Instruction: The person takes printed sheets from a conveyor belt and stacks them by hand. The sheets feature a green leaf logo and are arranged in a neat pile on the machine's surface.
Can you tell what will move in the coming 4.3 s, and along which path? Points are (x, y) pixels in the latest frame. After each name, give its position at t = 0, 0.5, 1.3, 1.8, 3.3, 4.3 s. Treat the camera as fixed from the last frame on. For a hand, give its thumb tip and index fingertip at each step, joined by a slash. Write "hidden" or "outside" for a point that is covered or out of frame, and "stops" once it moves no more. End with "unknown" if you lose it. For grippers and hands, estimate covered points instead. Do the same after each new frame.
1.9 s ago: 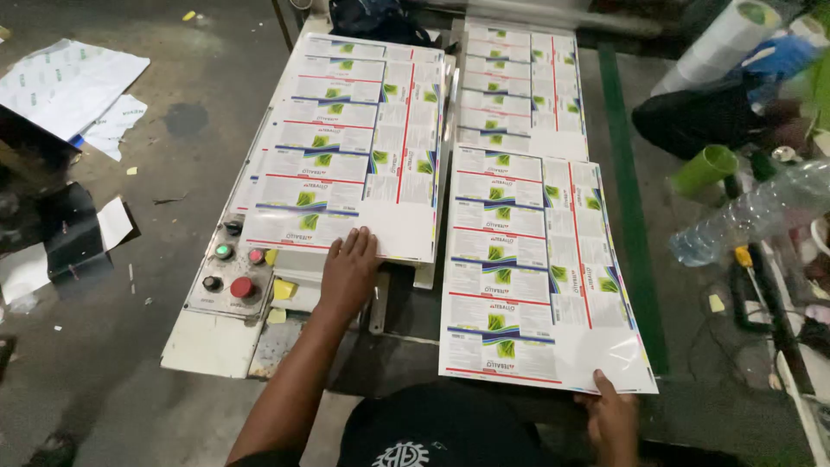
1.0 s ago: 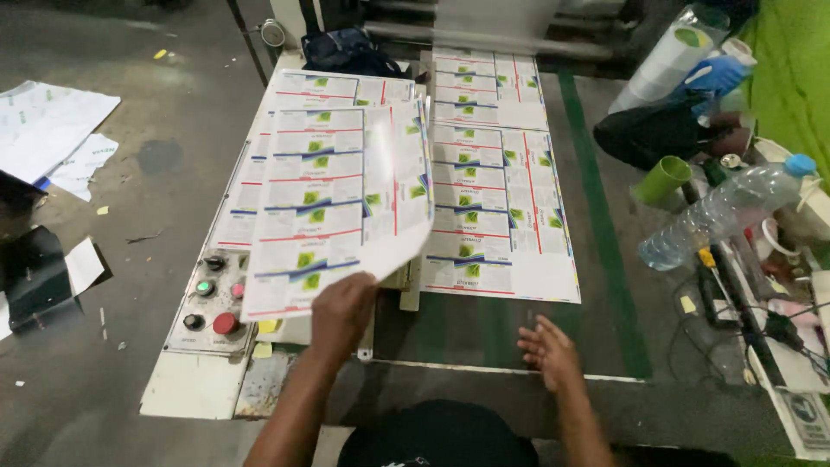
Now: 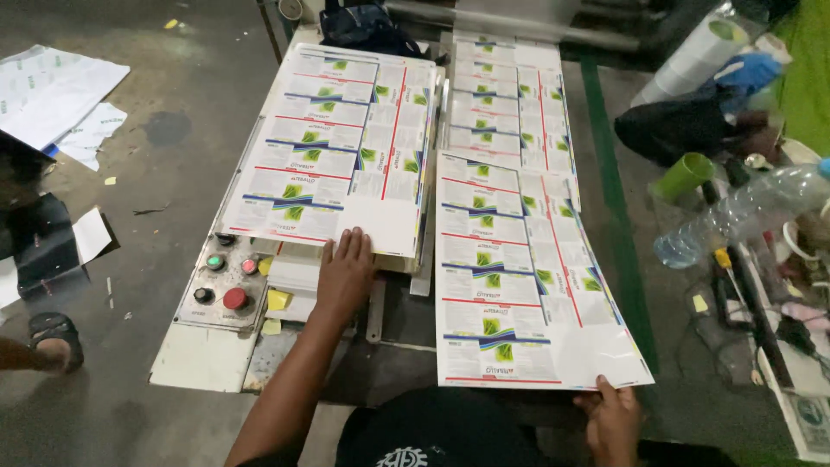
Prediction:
printed label sheet: (529, 266) (522, 269) (540, 192) (540, 192) hidden hidden
printed label sheet: (340, 143) (344, 149) (389, 223) (465, 260) (524, 132) (524, 132)
printed label sheet: hidden hidden (360, 129) (360, 129) (366, 166) (499, 269)
left hand: (372, 259)/(363, 236) (355, 252)/(358, 241) (434, 333)/(443, 317) (409, 290)/(409, 274) (361, 243)/(360, 242) (421, 253)/(404, 211)
right hand: (601, 377)/(604, 365) (574, 383)/(578, 370) (513, 354)/(506, 340) (549, 352)/(546, 342) (581, 357)/(589, 349) (571, 390)/(569, 379)

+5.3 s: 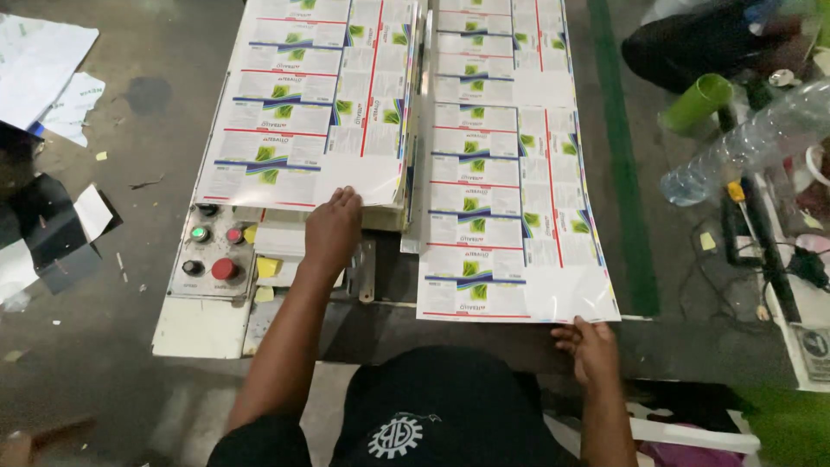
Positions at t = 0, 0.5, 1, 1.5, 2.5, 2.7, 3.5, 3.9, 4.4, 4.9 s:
printed label sheet: (511, 208) (499, 174) (486, 121) (486, 121) (486, 121) (486, 121) hidden hidden hidden hidden
printed label sheet: (315, 97) (307, 100) (310, 131) (403, 203) (513, 238) (510, 199) (488, 121) stops
printed label sheet: hidden hidden hidden (286, 76) (311, 102) (305, 98) (372, 185) (436, 224) (526, 236) (510, 212)
left hand: (356, 211)/(355, 203) (350, 216)/(352, 202) (376, 230)/(378, 221) (456, 307)/(455, 279) (352, 213)/(348, 202) (351, 211)/(351, 203) (470, 303)/(475, 272) (355, 203)/(288, 157) (380, 240)/(352, 185) (349, 212)/(349, 201)
right hand: (578, 320)/(575, 319) (572, 272)/(568, 270) (537, 282)/(532, 273) (505, 296)/(496, 291) (591, 337)/(593, 323) (584, 292)/(584, 283) (491, 290)/(480, 277) (544, 309)/(535, 307) (612, 340)/(616, 324) (589, 318)/(589, 311)

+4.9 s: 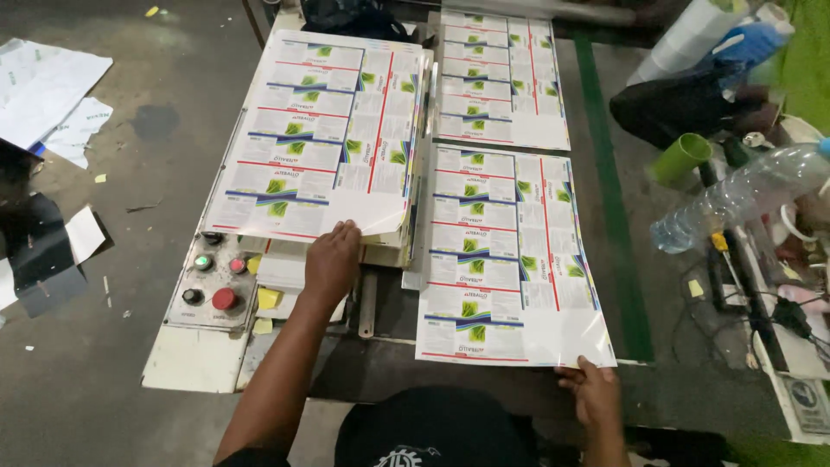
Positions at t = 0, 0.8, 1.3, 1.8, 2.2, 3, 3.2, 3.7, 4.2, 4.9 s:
printed label sheet: (508, 249) (503, 107) (503, 107) (503, 107) (503, 107) hidden hidden hidden hidden hidden
printed label sheet: (324, 136) (396, 221) (499, 255) (523, 275) (527, 272) (505, 183) stops
printed label sheet: hidden (296, 126) (296, 126) (320, 153) (347, 173) (321, 173) (346, 197) (426, 248) (510, 268) (508, 237)
printed label sheet: hidden hidden hidden hidden hidden hidden (282, 114) (282, 114) (282, 114) (338, 146)
left hand: (352, 243)/(353, 233) (472, 341)/(470, 315) (369, 245)/(354, 216) (353, 241)/(353, 239) (354, 255)/(352, 246) (365, 273)/(364, 259) (435, 319)/(437, 302) (405, 285)/(403, 264) (355, 251)/(352, 227) (346, 235)/(347, 239)
right hand: (582, 356)/(581, 348) (490, 319)/(477, 321) (576, 351)/(578, 339) (589, 372)/(590, 363) (592, 382)/(593, 372) (564, 306)/(570, 299) (506, 334)/(503, 323) (553, 330)/(549, 316) (611, 379)/(609, 367) (587, 340)/(583, 339)

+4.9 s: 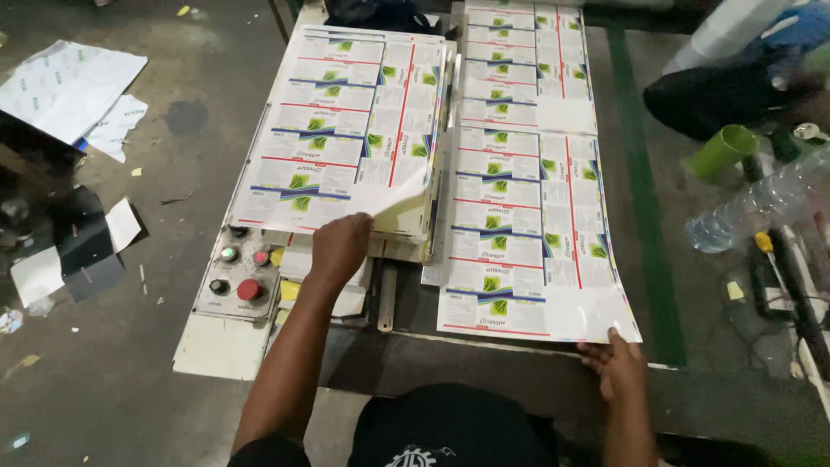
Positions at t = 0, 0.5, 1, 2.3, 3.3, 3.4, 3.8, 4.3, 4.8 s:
printed label sheet: (532, 227) (524, 161) (524, 161) (524, 161) hidden hidden hidden hidden hidden
printed label sheet: (348, 132) (372, 214) (492, 241) (534, 229) (517, 127) stops
printed label sheet: hidden (311, 72) (311, 72) (339, 125) (480, 237) (512, 233) (550, 266) (543, 260) (533, 227)
printed label sheet: hidden hidden hidden hidden (332, 115) (332, 115) (338, 133) (355, 159) (357, 170)
left hand: (363, 221)/(364, 225) (480, 321)/(482, 298) (383, 241)/(380, 221) (364, 223)/(362, 227) (399, 237)/(399, 218) (385, 222)/(370, 195) (363, 228)/(364, 217) (376, 241)/(374, 233) (374, 246)/(374, 236)
right hand: (612, 331)/(607, 329) (508, 322)/(502, 308) (582, 339)/(580, 331) (590, 328)/(588, 322) (568, 323)/(567, 311) (589, 332)/(591, 320) (615, 368)/(624, 353) (607, 367)/(607, 356) (590, 325)/(589, 319)

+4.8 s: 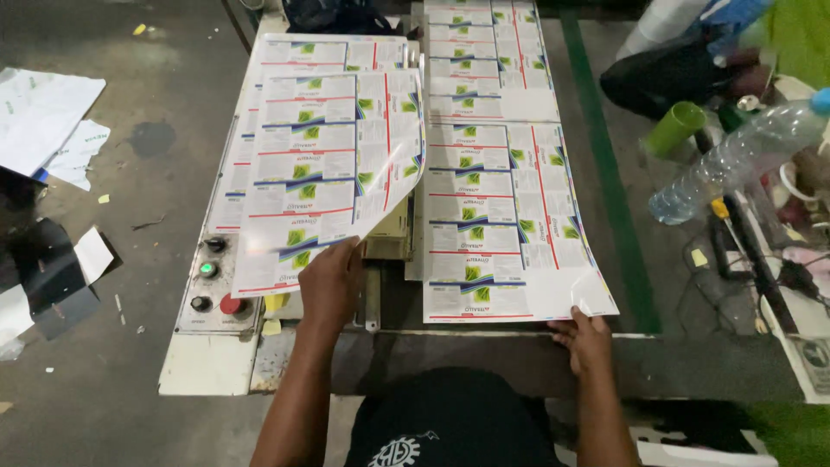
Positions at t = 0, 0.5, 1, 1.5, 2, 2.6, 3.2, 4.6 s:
printed label sheet: (510, 218) (496, 90) (496, 90) (496, 90) (496, 90) hidden hidden hidden
printed label sheet: (335, 175) (402, 236) (502, 235) (530, 248) (531, 235) (511, 169) stops
printed label sheet: hidden (297, 122) (297, 122) (328, 156) (338, 167) (336, 188) (426, 237) (510, 237)
printed label sheet: hidden hidden hidden hidden hidden hidden (301, 122) (329, 157)
left hand: (359, 251)/(357, 240) (486, 335)/(485, 308) (382, 252)/(359, 206) (358, 229)/(356, 220) (370, 260)/(368, 254) (383, 269)/(383, 258) (426, 278)/(421, 252) (354, 242)/(351, 234)
right hand: (575, 310)/(574, 305) (502, 318)/(493, 310) (581, 328)/(578, 320) (592, 352)/(592, 342) (580, 347)/(579, 339) (553, 319)/(555, 307) (534, 315)/(528, 311) (583, 331)/(582, 325)

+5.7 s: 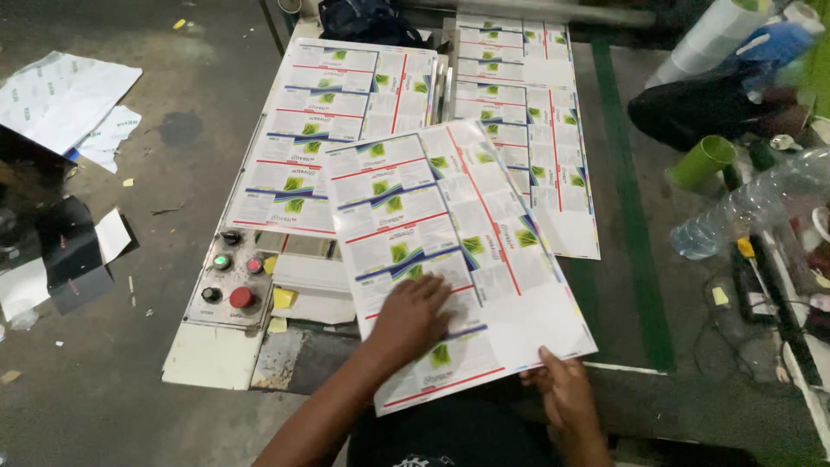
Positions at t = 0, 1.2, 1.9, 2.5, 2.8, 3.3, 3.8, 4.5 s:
printed label sheet: (447, 259) (551, 281) (551, 149) (551, 149) (551, 149) (551, 149) (551, 149) hidden
printed label sheet: (335, 130) (347, 182) (348, 195) (434, 260) (505, 265) (539, 281) (524, 249) (534, 187)
printed label sheet: hidden hidden hidden (340, 134) (340, 134) (350, 162) (353, 183) (397, 251)
left hand: (451, 314)/(446, 288) (373, 257)/(368, 253) (387, 279)/(386, 266) (448, 316)/(446, 288) (390, 252)/(370, 213) (362, 241)/(364, 232) (368, 271)/(367, 260) (482, 353)/(475, 338)
right hand: (542, 352)/(535, 350) (601, 396)/(598, 385) (565, 325)/(568, 316) (530, 351)/(522, 350) (587, 376)/(585, 361) (611, 397)/(613, 382) (583, 351)/(580, 345) (492, 350)/(481, 339)

